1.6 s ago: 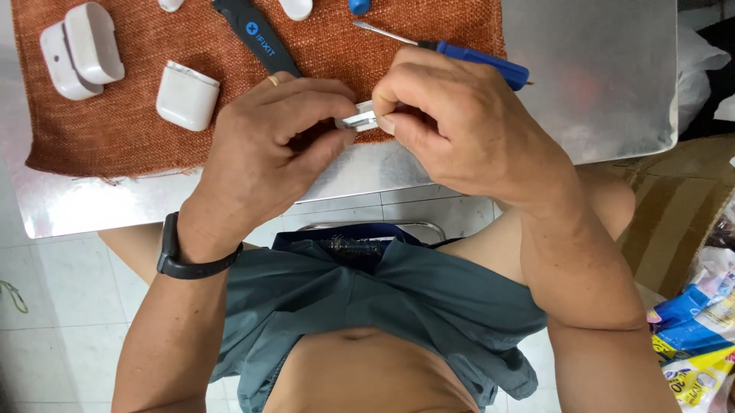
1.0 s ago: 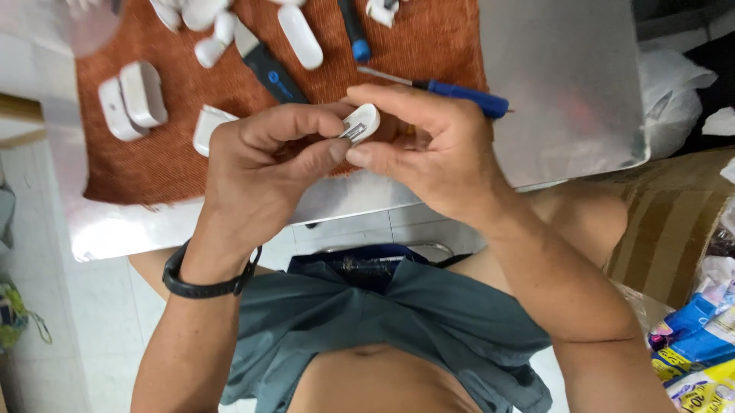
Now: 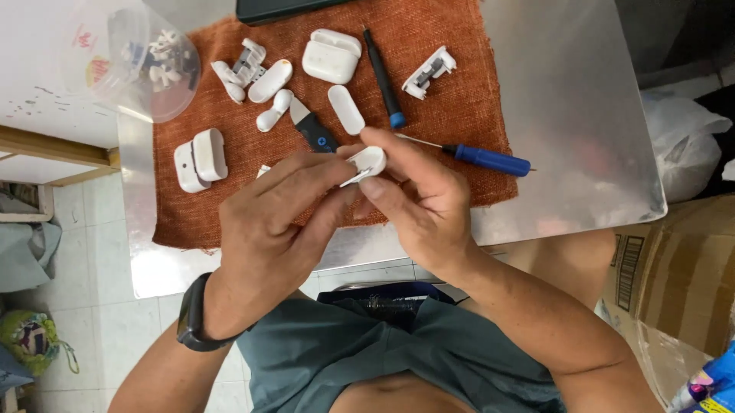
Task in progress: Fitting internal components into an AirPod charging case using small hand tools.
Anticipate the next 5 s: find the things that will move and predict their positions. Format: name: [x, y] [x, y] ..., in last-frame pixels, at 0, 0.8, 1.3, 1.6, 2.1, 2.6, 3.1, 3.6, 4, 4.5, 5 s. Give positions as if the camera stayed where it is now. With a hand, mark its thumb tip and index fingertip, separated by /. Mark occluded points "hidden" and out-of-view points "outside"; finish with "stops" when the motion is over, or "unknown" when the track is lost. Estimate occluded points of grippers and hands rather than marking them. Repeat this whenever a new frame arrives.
white case lid with metal hinge: [367, 164] [355, 183] [355, 187] [355, 198] [367, 184] [369, 180] [331, 180] [236, 264] [153, 310] [122, 364] [155, 334]
white charging case body: [264, 171] [264, 171] [264, 171] [264, 171] [264, 171] [264, 171] [274, 187] [239, 268] [163, 315] [160, 333] [186, 312]
left hand: [352, 188]/[356, 176] [335, 203]/[324, 165] [334, 200]/[330, 169] [340, 204]/[337, 171] [351, 193]/[343, 156] [305, 226]/[293, 202] [299, 195]/[249, 154] [283, 276]/[217, 232] [231, 299]/[114, 288] [220, 302]/[108, 313] [240, 290]/[146, 288]
right hand: [368, 186]/[367, 132] [344, 215]/[359, 147] [349, 210]/[346, 158] [357, 219]/[347, 163] [372, 206]/[363, 154] [374, 206]/[365, 155] [337, 214]/[328, 138] [280, 295]/[216, 224] [213, 328]/[128, 267] [182, 360]/[93, 330] [209, 335]/[125, 305]

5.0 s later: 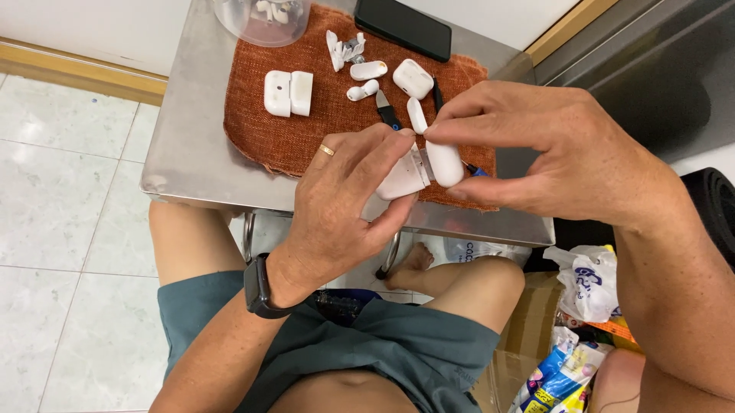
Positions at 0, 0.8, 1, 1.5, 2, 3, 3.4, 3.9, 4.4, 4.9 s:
white case lid with metal hinge: [443, 162] [468, 137] [455, 141] [453, 122] [449, 150] [451, 165] [431, 150] [377, 145] hidden hidden
white charging case body: [402, 173] [385, 153] [383, 154] [357, 138] [400, 159] [415, 173] [367, 147] [349, 150] [354, 156] [355, 155]
left hand: [405, 184]/[407, 138] [387, 187]/[355, 112] [383, 186]/[352, 112] [341, 153]/[348, 106] [407, 170]/[392, 130] [406, 181]/[419, 146] [376, 166]/[358, 125] [357, 165]/[339, 124] [365, 171]/[349, 129] [362, 168]/[347, 133]
right hand: [446, 185]/[426, 136] [464, 166]/[464, 103] [454, 172]/[452, 104] [441, 146]/[450, 85] [457, 183]/[443, 118] [451, 176]/[431, 150] [430, 174]/[431, 128] [385, 149]/[380, 124] [370, 158]/[364, 133] [375, 154]/[357, 135]

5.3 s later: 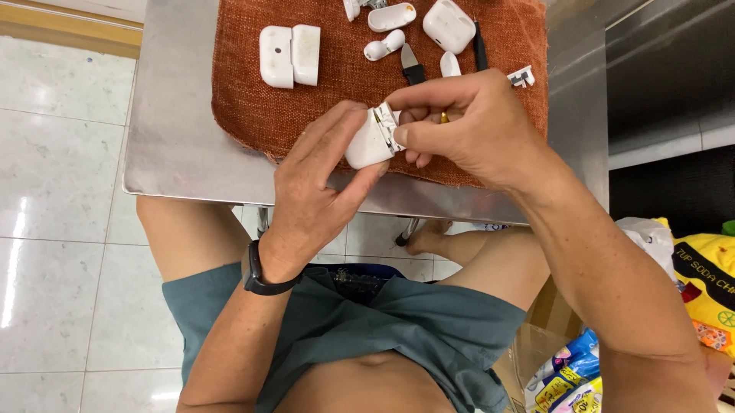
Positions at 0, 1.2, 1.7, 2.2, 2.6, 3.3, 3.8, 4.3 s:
white case lid with metal hinge: hidden [414, 111] [388, 127] [389, 122] [388, 124] [384, 122] [398, 122] [406, 118]
white charging case body: [372, 138] [349, 132] [348, 136] [342, 140] [337, 136] [338, 135] [347, 139] [363, 140]
left hand: [381, 158]/[361, 110] [355, 156]/[348, 105] [357, 157]/[352, 110] [355, 155]/[350, 106] [355, 154]/[366, 134] [357, 153]/[366, 132] [367, 152]/[378, 139] [374, 143]/[368, 121]
right hand: [394, 136]/[385, 106] [408, 139]/[415, 107] [389, 163]/[390, 113] [391, 160]/[393, 113] [393, 153]/[392, 117] [392, 148]/[396, 112] [390, 148]/[390, 130] [392, 138]/[400, 113]

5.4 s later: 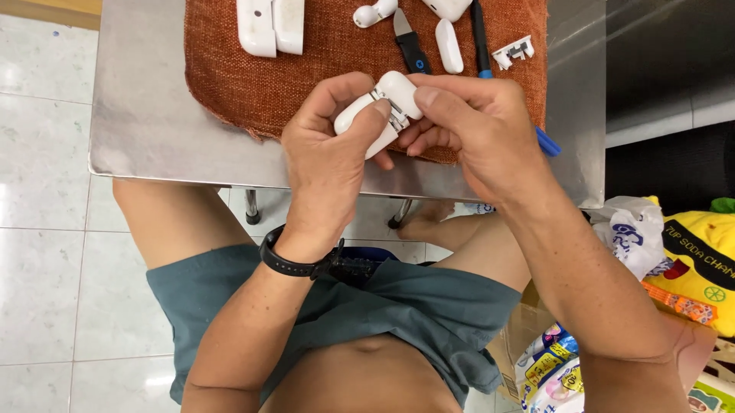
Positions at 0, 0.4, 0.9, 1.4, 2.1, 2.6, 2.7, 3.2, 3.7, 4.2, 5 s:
white case lid with metal hinge: [400, 94] [402, 98] [416, 108] [424, 94] [466, 58] [517, 75] [500, 85] [439, 126] [460, 136] [435, 131] [434, 119]
white charging case body: [366, 124] [367, 121] [379, 123] [383, 110] [371, 97] [365, 95] stops
blue-handled flathead screwdriver: [544, 140] [544, 140] [544, 140] [544, 140] [544, 140] [544, 140] [544, 140] [544, 140] [544, 140] [537, 141] [497, 156]
left hand: [384, 103]/[375, 85] [389, 102]/[381, 87] [408, 111]/[404, 95] [404, 106]/[392, 73] [378, 100]/[374, 56] [500, 135]/[510, 30] [493, 140]/[521, 32] [446, 158]/[467, 107] [453, 171]/[464, 129] [432, 157]/[445, 126] [437, 131]/[436, 114]
right hand: [417, 96]/[398, 86] [417, 115]/[403, 82] [427, 122]/[402, 81] [424, 113]/[429, 68] [466, 83]/[473, 34] [555, 98]/outside [538, 103]/[503, 17] [451, 139]/[449, 84] [510, 128]/[533, 114] [545, 159]/[549, 144] [484, 151]/[498, 121]

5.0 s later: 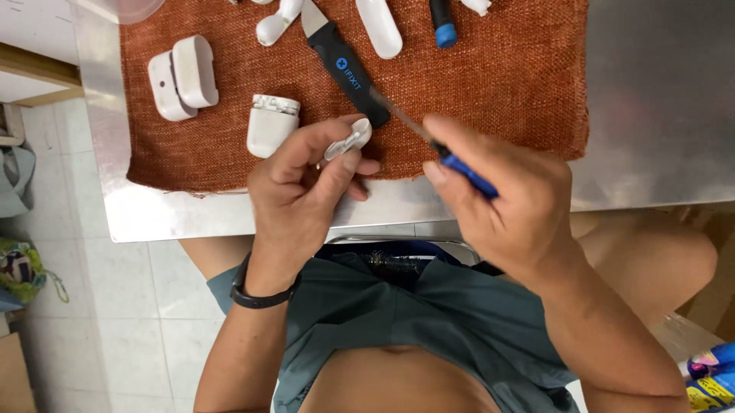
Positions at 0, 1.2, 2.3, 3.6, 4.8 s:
white case lid with metal hinge: [348, 140] [349, 158] [327, 141] [341, 136] [329, 150]
blue-handled flathead screwdriver: [456, 165] [427, 146] [412, 184] [428, 224] [474, 118]
left hand: [353, 155]/[354, 130] [354, 178]/[346, 156] [328, 158]/[328, 141] [343, 157]/[336, 140] [324, 165]/[326, 143]
right hand: [431, 164]/[437, 121] [373, 153]/[375, 144] [412, 181]/[407, 195] [389, 162]/[373, 178] [453, 102]/[469, 124]

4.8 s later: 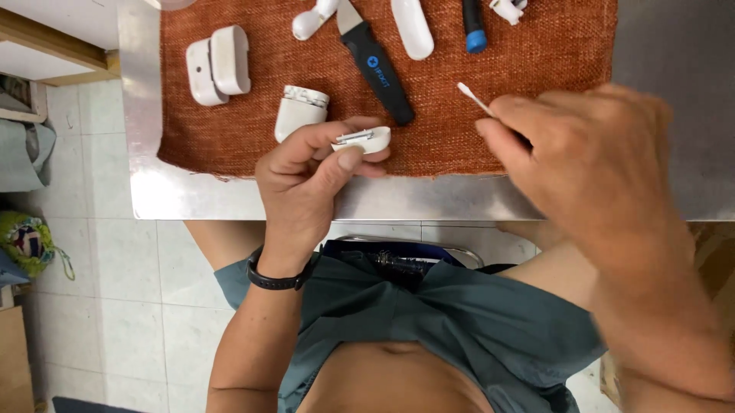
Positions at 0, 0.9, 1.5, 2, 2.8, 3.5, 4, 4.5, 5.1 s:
white case lid with metal hinge: [362, 141] [371, 138] [381, 141] [389, 142] [364, 144] [358, 150] [346, 145] [334, 140] [307, 150]
blue-handled flathead screwdriver: [503, 122] [532, 146] stops
left hand: [356, 155]/[359, 135] [357, 164]/[357, 138] [360, 181]/[364, 150] [392, 164]/[383, 157] [351, 160]/[368, 166] [336, 150]/[351, 140] [334, 149]/[350, 138] [306, 169]/[332, 135] [286, 194]/[314, 173]
right hand: [483, 105]/[497, 128] [370, 165]/[380, 111] [371, 171]/[381, 111] [398, 151]/[406, 121] [376, 164]/[369, 116] [345, 166]/[343, 109] [327, 167]/[307, 121] [351, 183]/[316, 97] [334, 201]/[276, 106]

